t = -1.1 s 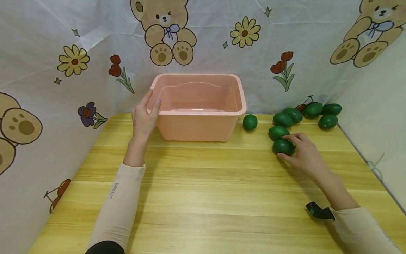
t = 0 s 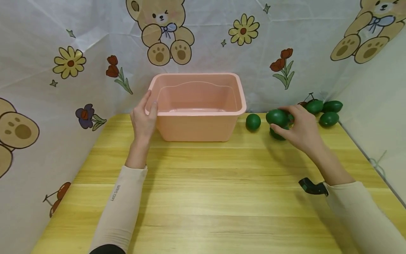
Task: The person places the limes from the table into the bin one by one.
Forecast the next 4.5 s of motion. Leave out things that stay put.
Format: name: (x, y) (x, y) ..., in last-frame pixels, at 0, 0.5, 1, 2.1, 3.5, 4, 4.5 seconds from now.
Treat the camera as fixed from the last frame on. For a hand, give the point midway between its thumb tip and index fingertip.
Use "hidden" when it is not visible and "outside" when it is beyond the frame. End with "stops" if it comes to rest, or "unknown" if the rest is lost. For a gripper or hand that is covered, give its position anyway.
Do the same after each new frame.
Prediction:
green lime: (277, 118) (268, 94) (255, 79) (228, 81) hidden hidden hidden
right hand: (279, 119) (269, 93) (255, 78) (228, 80) (277, 107) (278, 122) (280, 132)

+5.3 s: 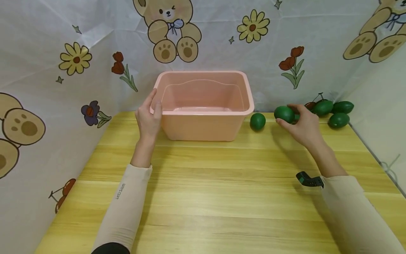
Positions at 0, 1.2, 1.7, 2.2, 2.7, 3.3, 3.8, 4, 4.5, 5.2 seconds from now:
green lime: (284, 114) (251, 76) (238, 73) (214, 107) stops
green lime: (258, 121) (258, 121) (258, 121) (258, 121) (258, 121) (258, 121) (259, 120) (260, 119) (266, 96) (238, 79)
right hand: (288, 112) (253, 74) (240, 71) (241, 75) (253, 75) (261, 107) (259, 118) (260, 118) (265, 93) (239, 77)

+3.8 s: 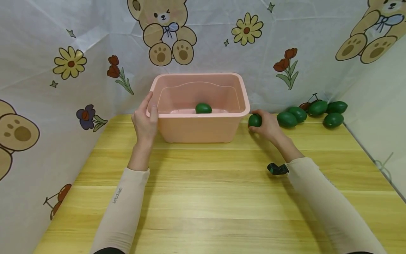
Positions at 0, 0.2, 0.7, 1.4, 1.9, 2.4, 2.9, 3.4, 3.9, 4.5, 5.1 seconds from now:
green lime: (255, 121) (256, 121) (260, 97) (233, 81) (229, 85) (205, 110) (205, 110) hidden hidden hidden hidden
green lime: (287, 119) (287, 119) (287, 119) (287, 119) (287, 119) (287, 119) (287, 119) (286, 119) (287, 119) (283, 122) (275, 102)
right hand: (255, 119) (256, 119) (260, 95) (234, 79) (230, 83) (239, 77) (270, 95) (288, 113) (290, 118) (286, 120) (280, 100)

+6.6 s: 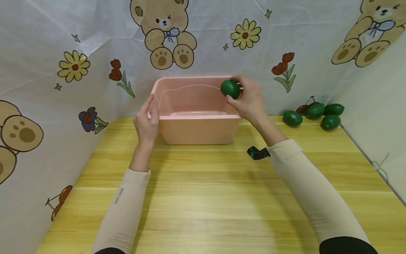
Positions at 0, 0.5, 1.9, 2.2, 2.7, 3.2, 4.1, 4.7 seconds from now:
green lime: (230, 89) (221, 113) (221, 113) (221, 113) (221, 113) (221, 113) (221, 113) hidden
green lime: (292, 118) (292, 118) (291, 116) (290, 117) (289, 120) (281, 107) (246, 87) (215, 109)
right hand: (232, 87) (238, 85) (293, 114) (294, 117) (294, 119) (284, 106) (249, 87) (237, 98)

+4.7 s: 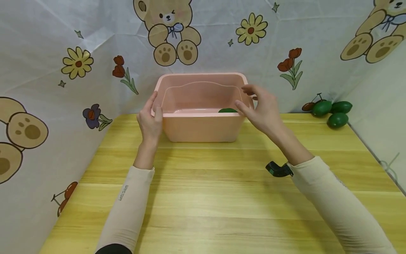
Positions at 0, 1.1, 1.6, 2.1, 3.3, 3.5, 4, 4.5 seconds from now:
green lime: (338, 120) (338, 120) (337, 119) (337, 118) (329, 122) (322, 118) (290, 103) (258, 91)
right hand: (242, 96) (305, 104) (329, 107) (342, 113) (335, 118) (327, 115) (293, 100) (261, 89)

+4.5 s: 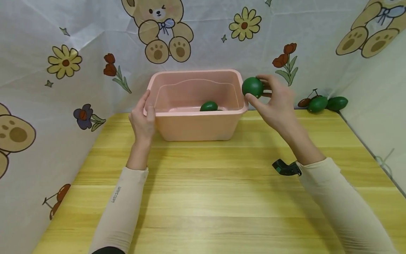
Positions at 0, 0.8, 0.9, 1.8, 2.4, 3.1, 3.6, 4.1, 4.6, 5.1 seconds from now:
green lime: (252, 88) (227, 109) stops
right hand: (255, 86) (240, 93) (244, 94) (262, 101) (283, 103) (310, 105) (325, 107) (327, 105) (326, 103) (322, 102)

